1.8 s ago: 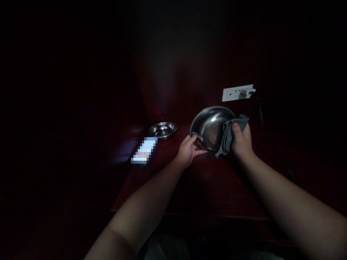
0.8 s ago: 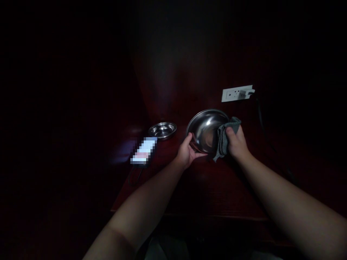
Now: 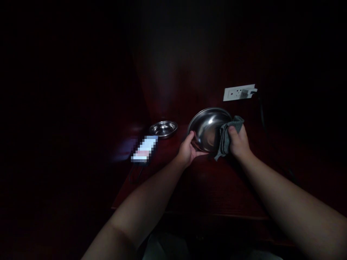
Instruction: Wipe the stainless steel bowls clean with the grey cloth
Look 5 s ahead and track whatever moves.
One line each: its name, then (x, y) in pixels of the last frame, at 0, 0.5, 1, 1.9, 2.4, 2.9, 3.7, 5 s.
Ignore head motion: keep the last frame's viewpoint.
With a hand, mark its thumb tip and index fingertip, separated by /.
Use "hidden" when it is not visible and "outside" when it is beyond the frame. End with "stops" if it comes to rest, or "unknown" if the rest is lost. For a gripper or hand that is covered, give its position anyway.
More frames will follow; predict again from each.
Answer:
left hand: (193, 131)/(201, 132) (191, 131)/(204, 132) (189, 130)/(201, 131) (203, 139)/(203, 138) (210, 144)/(204, 139) (208, 143)/(207, 141) (211, 143)/(198, 136) (212, 146)/(202, 139)
right hand: (230, 127)/(231, 119) (233, 125)/(229, 122) (230, 126)/(223, 123) (234, 123)/(236, 123) (231, 124)/(237, 123) (233, 124)/(237, 122) (226, 127)/(235, 121) (232, 125)/(228, 125)

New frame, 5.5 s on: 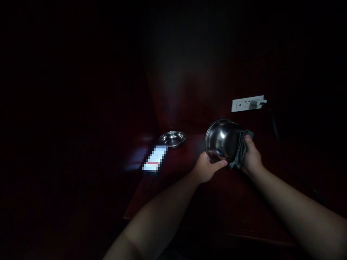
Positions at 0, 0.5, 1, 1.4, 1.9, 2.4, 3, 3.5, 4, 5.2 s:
large stainless steel bowl: (224, 141) (221, 147) (222, 148) (220, 149) (219, 146) (222, 144) (224, 147) stops
left hand: (228, 164)/(223, 160) (207, 147)/(206, 147) (204, 145)/(206, 149) (198, 143)/(204, 143) (194, 141)/(204, 139) (202, 143)/(206, 147) (200, 141)/(210, 145) (198, 141)/(208, 144) (199, 142)/(210, 144) (204, 144)/(213, 146)
right hand: (246, 136)/(237, 137) (230, 146)/(239, 132) (229, 148)/(237, 132) (230, 148)/(237, 132) (234, 144)/(240, 135) (232, 145)/(243, 132) (233, 147)/(244, 131) (240, 142)/(242, 132) unknown

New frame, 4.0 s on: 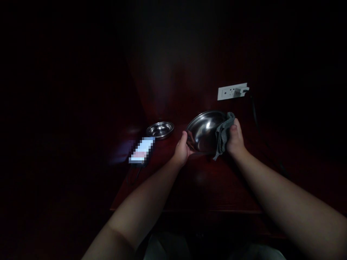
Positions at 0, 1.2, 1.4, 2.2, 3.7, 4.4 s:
left hand: (184, 130)/(195, 132) (189, 132)/(198, 135) (189, 132)/(199, 134) (186, 131)/(197, 131) (191, 133)/(199, 137) (195, 135)/(201, 140)

